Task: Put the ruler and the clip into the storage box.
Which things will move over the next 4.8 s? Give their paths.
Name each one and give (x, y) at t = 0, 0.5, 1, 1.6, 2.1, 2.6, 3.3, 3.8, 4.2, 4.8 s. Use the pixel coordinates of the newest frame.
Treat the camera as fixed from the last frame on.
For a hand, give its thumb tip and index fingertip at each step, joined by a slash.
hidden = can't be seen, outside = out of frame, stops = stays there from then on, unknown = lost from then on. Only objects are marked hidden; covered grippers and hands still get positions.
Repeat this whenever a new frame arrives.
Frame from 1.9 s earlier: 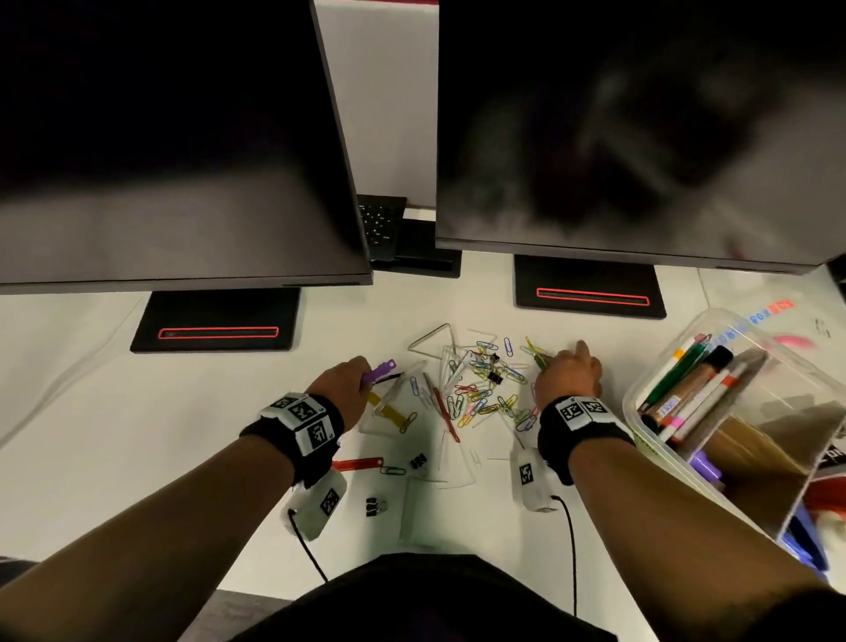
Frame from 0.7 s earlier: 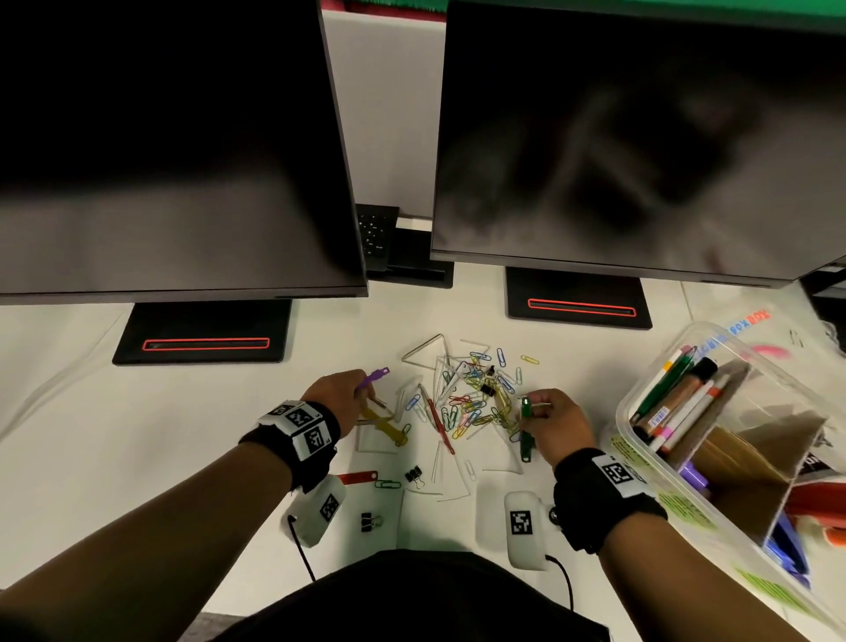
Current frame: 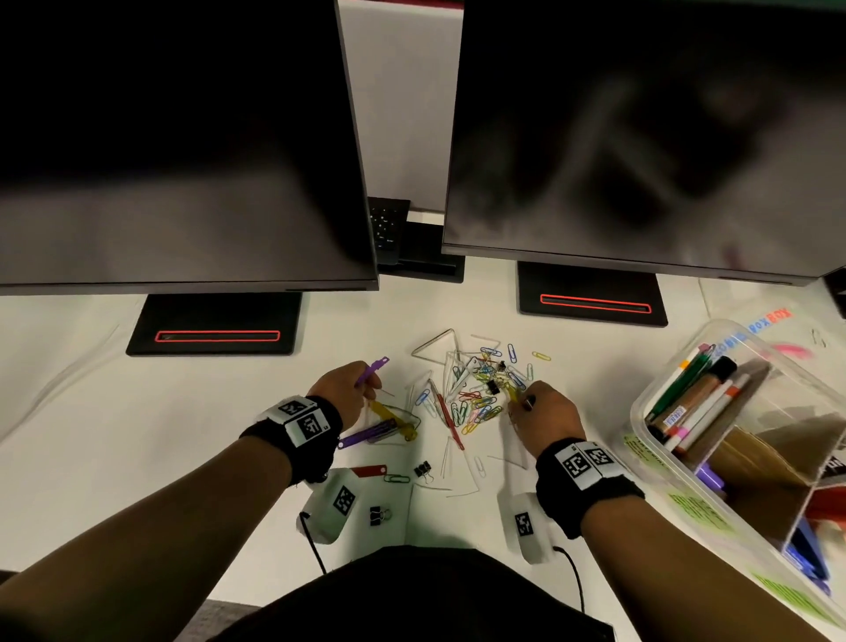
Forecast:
purple plastic fastener strip: (373, 369) hidden hidden hidden (538, 345) (753, 380) hidden hidden hidden hidden
purple plastic fastener strip: (366, 434) (383, 427) (403, 426) hidden hidden (326, 422) stops
yellow plastic fastener strip: (394, 420) (395, 422) (405, 428) (406, 403) (573, 367) (817, 401) hidden hidden hidden hidden
green and yellow fastener strips: (516, 394) (462, 380) (439, 400) (513, 384) (728, 404) outside hidden hidden hidden hidden
red plastic fastener strip: (449, 420) (449, 420) (477, 429) (522, 445) (742, 453) hidden hidden hidden hidden hidden
left hand: (356, 384)/(377, 391) (391, 431)/(393, 389) (393, 429)/(392, 407) (400, 411)/(388, 409) (546, 361)/(544, 381) (744, 394)/(735, 405) (781, 430)/(762, 406) (518, 400)/(510, 386) (404, 477)/(387, 454) (413, 491)/(417, 493)
right hand: (516, 399)/(522, 401) (466, 393)/(465, 374) (448, 409)/(453, 407) (507, 404)/(528, 420) (726, 413)/(732, 431) (819, 416)/(834, 440) (837, 431)/(825, 431) (641, 407)/(640, 413) (508, 455)/(510, 437) (495, 443)/(495, 437)

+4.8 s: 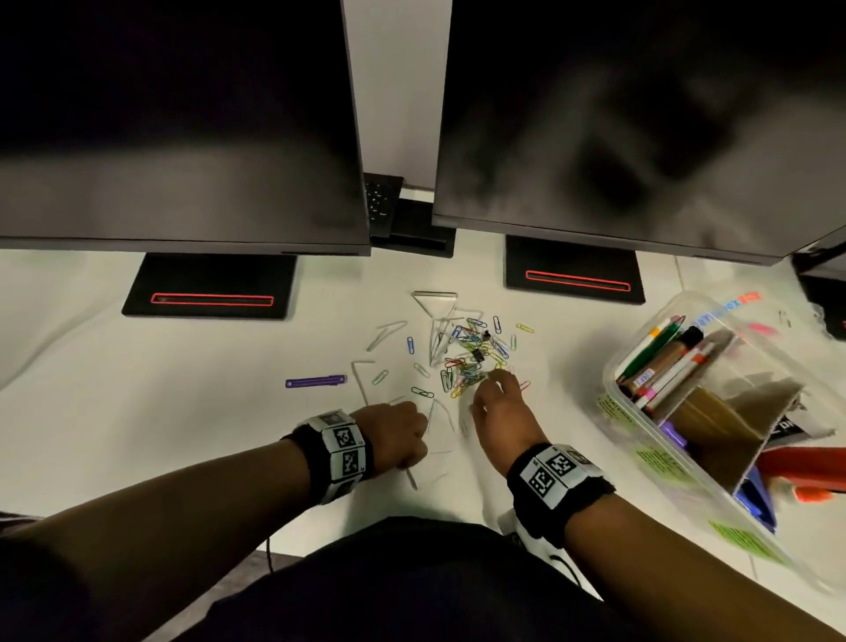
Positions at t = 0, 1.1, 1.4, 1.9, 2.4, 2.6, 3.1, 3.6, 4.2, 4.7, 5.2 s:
purple plastic fastener strip: (316, 381) (335, 388) (351, 387) (376, 396) (357, 396) (354, 412) (356, 413) (394, 338) (735, 295) (774, 330) (755, 389)
red plastic fastener strip: (350, 431) (350, 431) (350, 431) (350, 431) (350, 431) (355, 430) (359, 428) (403, 349) (743, 314) (776, 350) hidden
white triangular clips: hidden (442, 371) (438, 371) (443, 383) (449, 336) (439, 335) (439, 343) (499, 315) (808, 354) (789, 368) hidden
left hand: (398, 447)/(402, 450) (325, 380)/(326, 379) (339, 381)/(357, 366) (349, 386)/(366, 377) (342, 400)/(350, 382) (340, 433)/(332, 424) (334, 458)/(327, 433) (392, 346)/(383, 345) (740, 315)/(733, 312) (782, 346)/(779, 349) (726, 359)/(760, 361)
right hand: (477, 404)/(478, 399) (454, 381)/(441, 362) (433, 383)/(446, 384) (453, 384)/(454, 388) (462, 344)/(451, 343) (452, 341)/(438, 332) (445, 348)/(439, 341) (490, 317)/(490, 325) (799, 369)/(817, 383) (777, 367)/(793, 369) (786, 371)/(784, 369)

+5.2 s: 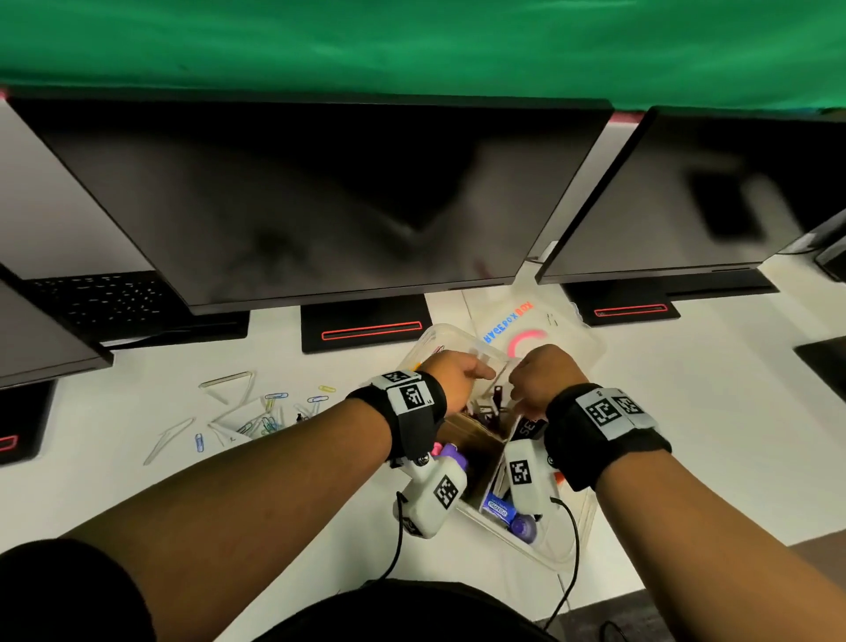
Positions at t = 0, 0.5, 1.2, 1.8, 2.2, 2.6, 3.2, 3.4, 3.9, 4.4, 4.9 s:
large metal triangular clip: (229, 387) (229, 387) (229, 387) (229, 387) (235, 385) (226, 411) (140, 446) (189, 403) (273, 361) (434, 357) (463, 378)
white triangular clips: (238, 421) (226, 421) (211, 421) (228, 394) (268, 394) (275, 404) (269, 393) (276, 384) (344, 354) (497, 386) hidden
left hand: (459, 380)/(490, 372) (248, 415)/(263, 409) (180, 438)/(178, 413) (191, 426)/(199, 411) (209, 399)/(219, 368) (215, 414)/(214, 412) (139, 442)/(146, 451) (186, 399)/(187, 415) (277, 355)/(282, 373) (429, 356)/(428, 364) (466, 373)/(456, 366)
right hand: (514, 375)/(512, 374) (354, 365)/(352, 376) (229, 436)/(237, 401) (255, 395)/(256, 398) (291, 403)/(287, 402) (284, 406)/(305, 404) (281, 416)/(278, 426) (283, 399)/(276, 407) (345, 366)/(342, 374) (508, 395)/(512, 396) (503, 376)/(506, 378)

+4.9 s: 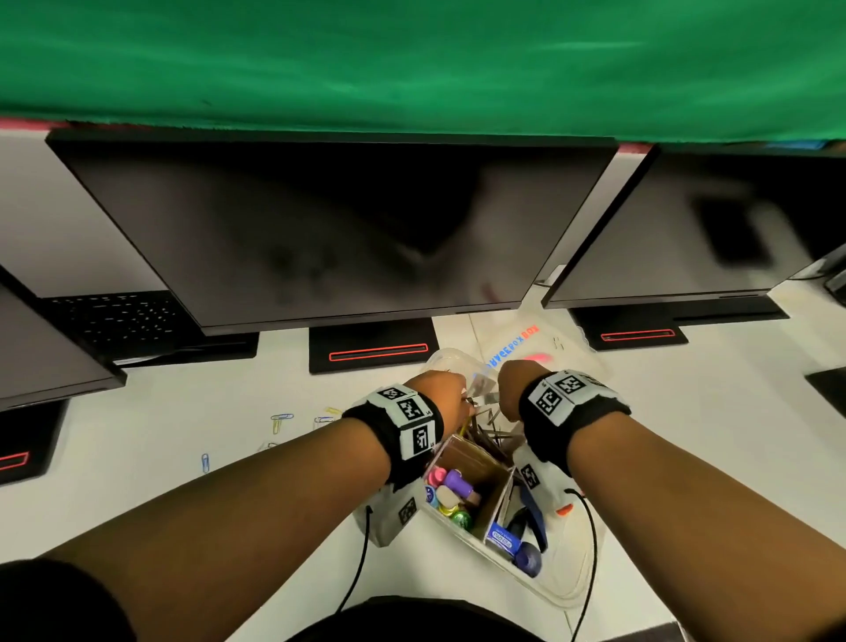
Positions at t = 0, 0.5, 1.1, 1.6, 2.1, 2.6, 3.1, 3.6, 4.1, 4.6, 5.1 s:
clear plastic storage box: (489, 477) (489, 477) (492, 476) (486, 474) (484, 472) (484, 473) (480, 475) (484, 456) stops
bunch of coloured paper clips and binder clips: (270, 465) (270, 465) (270, 465) (270, 465) (270, 465) (270, 465) (270, 465) (270, 465) (274, 469) (270, 476) (254, 474)
left hand: (472, 399)/(463, 391) (502, 429)/(498, 406) (439, 395)/(450, 375) (396, 428)/(414, 382) (391, 427)/(411, 384) (387, 428)/(410, 384) (389, 434)/(394, 395) (195, 515)/(197, 469) outside/(183, 522) (208, 558)/(199, 468) (212, 465)/(213, 438)
right hand: (509, 402)/(512, 404) (518, 405)/(521, 405) (523, 458)/(532, 444) (504, 385)/(525, 388) (506, 375)/(525, 375) (518, 383)/(520, 384) (478, 391)/(483, 393) (277, 459)/(281, 444) (277, 470)/(310, 427) (290, 518)/(329, 447) (303, 431)/(322, 396)

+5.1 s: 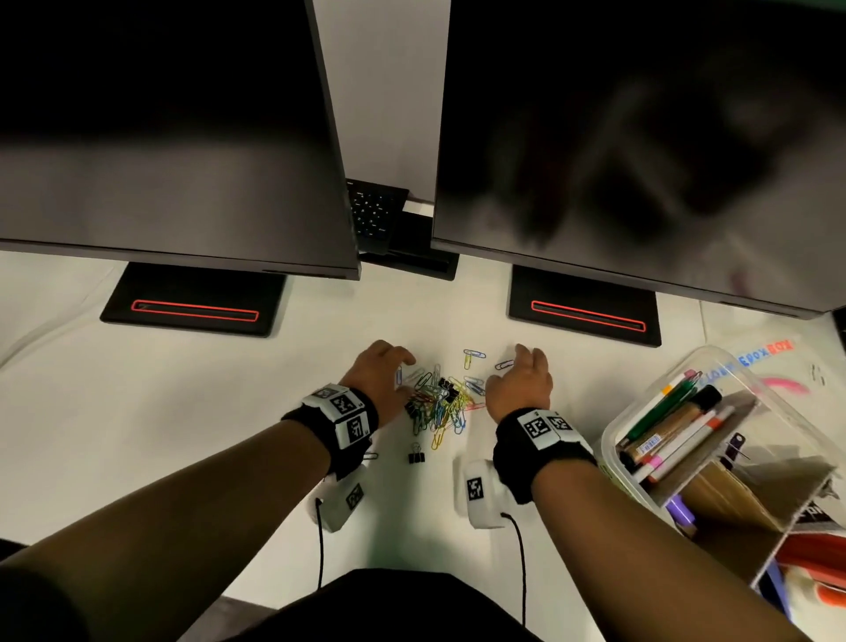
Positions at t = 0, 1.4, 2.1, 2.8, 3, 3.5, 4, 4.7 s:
bunch of coloured paper clips and binder clips: (439, 402) (443, 438) (457, 440) (558, 394) (686, 407) (770, 456) hidden hidden
left hand: (411, 382)/(412, 355) (437, 455)/(439, 415) (454, 447)/(457, 424) (569, 409)/(573, 392) (696, 424)/(714, 413) (766, 457)/(791, 447) (680, 400)/(717, 403) (408, 486)/(422, 403)
right hand: (497, 378)/(519, 346) (460, 437)/(450, 429) (630, 399)/(627, 393) (785, 460)/(779, 443) (806, 490)/(813, 484) (820, 499)/(834, 499) (748, 449)/(730, 440) (482, 525)/(519, 434)

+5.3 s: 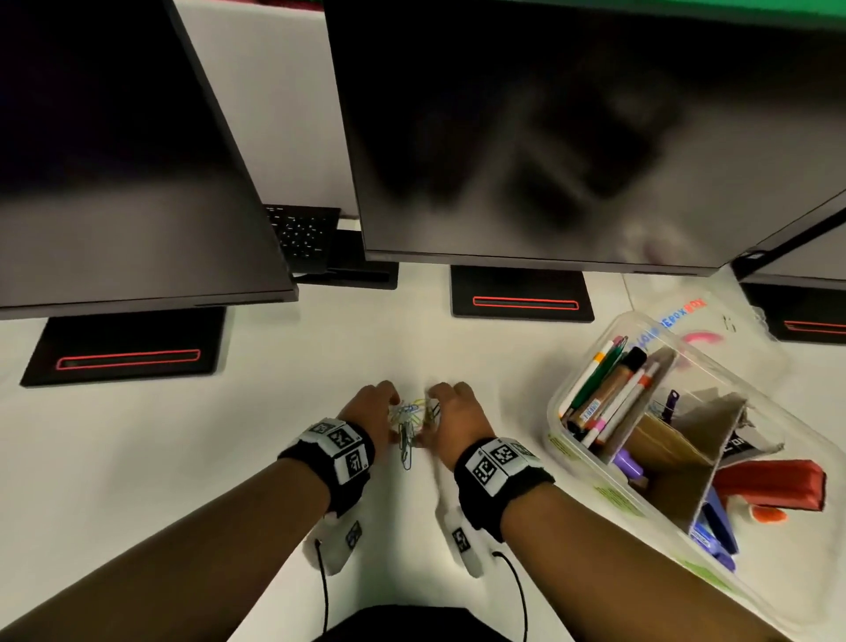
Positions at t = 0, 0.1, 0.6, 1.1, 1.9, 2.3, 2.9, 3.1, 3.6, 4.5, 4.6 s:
small bunch of coloured paper clips: (411, 420) (411, 419) (410, 432) (432, 438) (702, 369) hidden hidden hidden hidden hidden hidden
dark green paper clip: (406, 455) (406, 455) (406, 455) (405, 452) (450, 424) (452, 426) (387, 444) (376, 438) (442, 455) (687, 408) (776, 409)
yellow paper clips: hidden hidden hidden hidden (446, 450) (446, 450) (443, 449) (438, 448) (472, 463) (719, 394) (722, 393)
left hand: (399, 429)/(393, 399) (392, 437)/(390, 397) (357, 428)/(368, 403) (392, 444)/(398, 430) (431, 411)/(434, 421) (426, 417)/(427, 423) (378, 435)/(381, 430) (370, 424)/(378, 422) (427, 440)/(438, 421) (586, 390)/(585, 388) (655, 389)/(655, 383)
right hand: (412, 437)/(429, 386) (411, 440)/(433, 378) (415, 455)/(400, 441) (440, 437)/(439, 434) (707, 371)/(697, 369) (624, 370)/(611, 357) (450, 441)/(444, 435) (447, 444)/(447, 445) (476, 455)/(477, 456) (724, 405)/(730, 404) (724, 402)/(731, 404)

